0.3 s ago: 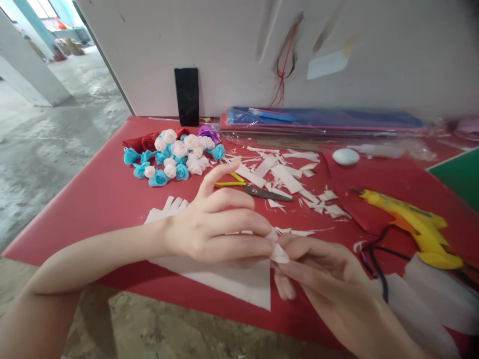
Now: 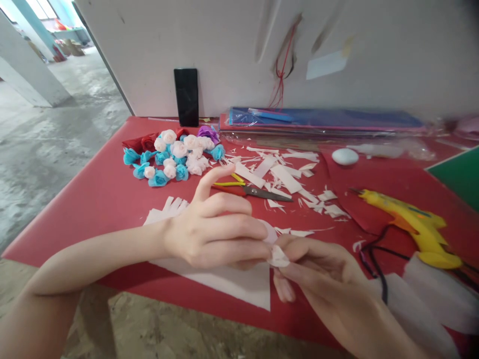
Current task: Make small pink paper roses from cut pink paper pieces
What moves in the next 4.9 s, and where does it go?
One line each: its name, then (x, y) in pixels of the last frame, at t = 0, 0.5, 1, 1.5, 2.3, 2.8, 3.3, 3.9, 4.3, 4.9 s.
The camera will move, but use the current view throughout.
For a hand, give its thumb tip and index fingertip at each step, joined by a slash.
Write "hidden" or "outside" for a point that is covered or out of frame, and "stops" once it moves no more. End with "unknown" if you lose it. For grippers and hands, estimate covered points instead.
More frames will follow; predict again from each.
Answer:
small pink paper rose: (279, 257) (280, 259) (279, 260) (287, 269) (288, 285) (288, 280) (286, 265) (279, 261) (280, 266) (269, 265)
left hand: (265, 244)/(264, 248) (261, 243)/(261, 246) (265, 242)/(266, 247) (276, 253)/(269, 253) (277, 265)/(271, 281) (279, 270)/(270, 279) (279, 266)/(273, 266) (283, 271)/(277, 262) (283, 270)/(278, 266) (277, 274)/(274, 267)
right hand: (276, 264)/(287, 274) (279, 266)/(288, 274) (283, 270)/(290, 277) (274, 261)/(273, 270) (282, 272)/(271, 279) (282, 270)/(270, 278) (278, 266)/(277, 275) (273, 267)/(275, 279) (270, 270)/(267, 273) (272, 268)/(271, 280)

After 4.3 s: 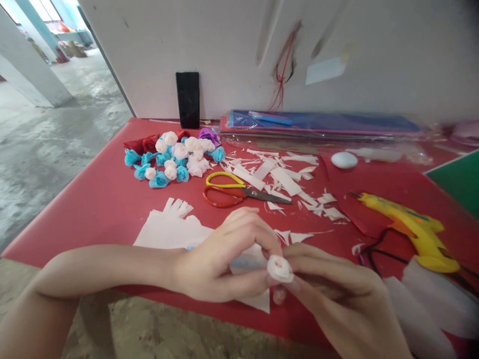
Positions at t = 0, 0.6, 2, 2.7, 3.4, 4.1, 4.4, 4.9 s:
small pink paper rose: (279, 268) (268, 267) (264, 282) (263, 268) (265, 266) (294, 321) (289, 324) (282, 325)
left hand: (283, 272)/(278, 268) (277, 276)/(274, 269) (278, 288)/(275, 285) (275, 276)/(274, 265) (274, 274)/(266, 266) (281, 304)/(286, 305) (272, 304)/(284, 322) (284, 307)/(278, 310)
right hand: (270, 272)/(267, 275) (272, 270)/(271, 282) (276, 276)/(273, 294) (274, 273)/(272, 290) (268, 274)/(268, 279) (274, 307)/(276, 307) (276, 301)/(277, 302) (275, 304)/(269, 306)

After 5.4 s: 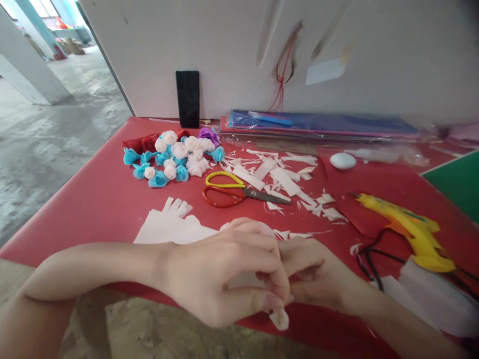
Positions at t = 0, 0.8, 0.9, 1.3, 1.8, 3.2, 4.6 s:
small pink paper rose: (279, 318) (274, 297) (276, 281) (280, 244) (280, 248) (275, 277) (296, 291)
left hand: (285, 298)/(273, 311) (282, 272)/(271, 291) (280, 255)/(279, 274) (279, 245)/(274, 243) (284, 253)/(272, 250) (267, 274)/(270, 275) (190, 222)/(194, 225)
right hand: (273, 300)/(271, 309) (273, 289)/(264, 287) (275, 274)/(266, 272) (278, 249)/(281, 251) (276, 256)/(283, 252) (269, 278)/(270, 285) (285, 286)/(280, 289)

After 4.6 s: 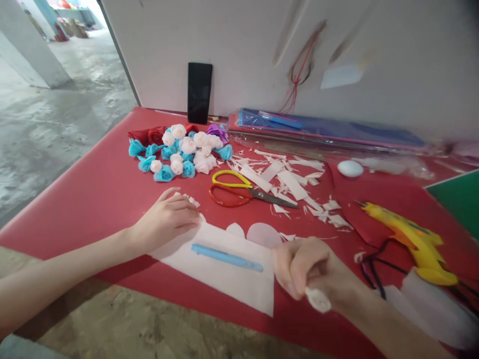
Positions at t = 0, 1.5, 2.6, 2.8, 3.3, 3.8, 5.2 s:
small pink paper rose: (318, 299) (334, 276) (323, 234) (296, 235) (239, 279) stops
stack of pink paper petals: (199, 218) (309, 245) (296, 214) (249, 207) (200, 214) (205, 214) (198, 225)
single pink paper petal: hidden hidden (308, 230) (288, 237) hidden hidden hidden
left hand: (196, 219)/(200, 223) (316, 247)/(311, 249) (296, 219)/(288, 224) (250, 206)/(248, 208) (203, 208)/(200, 213) (203, 209)/(201, 214) (201, 223)/(195, 226)
right hand: (306, 293)/(299, 295) (324, 267)/(322, 271) (314, 240)/(314, 230) (293, 246)/(293, 241) (240, 276)/(241, 288) (240, 276)/(243, 291) (243, 274)/(235, 290)

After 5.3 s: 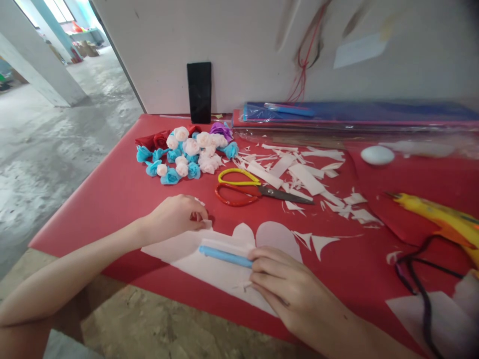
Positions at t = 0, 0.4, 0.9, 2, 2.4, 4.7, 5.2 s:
small pink paper rose: (246, 284) (246, 284) (246, 285) (247, 283) (247, 283) (253, 251) (257, 250)
left hand: (208, 222)/(205, 225) (209, 215)/(206, 217) (210, 218)/(212, 213) (209, 227)/(214, 221) (209, 227)/(214, 227) unknown
right hand: (253, 277)/(245, 293) (253, 274)/(245, 291) (254, 274)/(245, 291) (248, 277)/(252, 291) (250, 278)/(253, 293) (256, 258)/(259, 261) (261, 257)/(261, 258)

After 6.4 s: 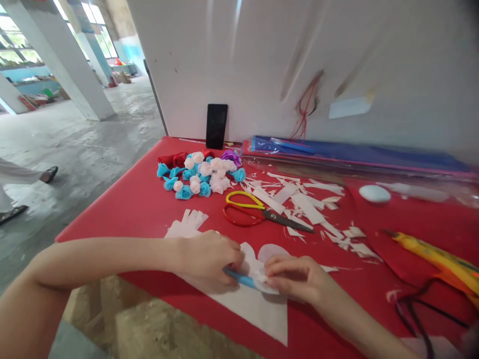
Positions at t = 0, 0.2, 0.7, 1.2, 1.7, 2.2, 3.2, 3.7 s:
small pink paper rose: (259, 272) (261, 292) (260, 291) (326, 287) (328, 292) (307, 277) (306, 269) (303, 265)
single pink paper petal: (263, 282) (270, 297) (268, 297) (308, 275) (310, 255) (312, 260) (317, 272) (312, 265)
light blue pen: (239, 277) (235, 276) (206, 260) (181, 240) stops
left hand: (234, 280)/(231, 275) (225, 278)/(227, 273) (204, 256)/(207, 251) (309, 291)/(305, 272) (301, 248)/(299, 249) (303, 261)/(314, 271) (311, 278)/(317, 282) (305, 272)/(308, 273)
right hand: (264, 280)/(268, 290) (263, 291)/(265, 297) (262, 291)/(265, 299) (313, 285)/(311, 280) (317, 286)/(318, 290) (299, 276)/(297, 275) (305, 276)/(301, 287) (303, 272)/(303, 271)

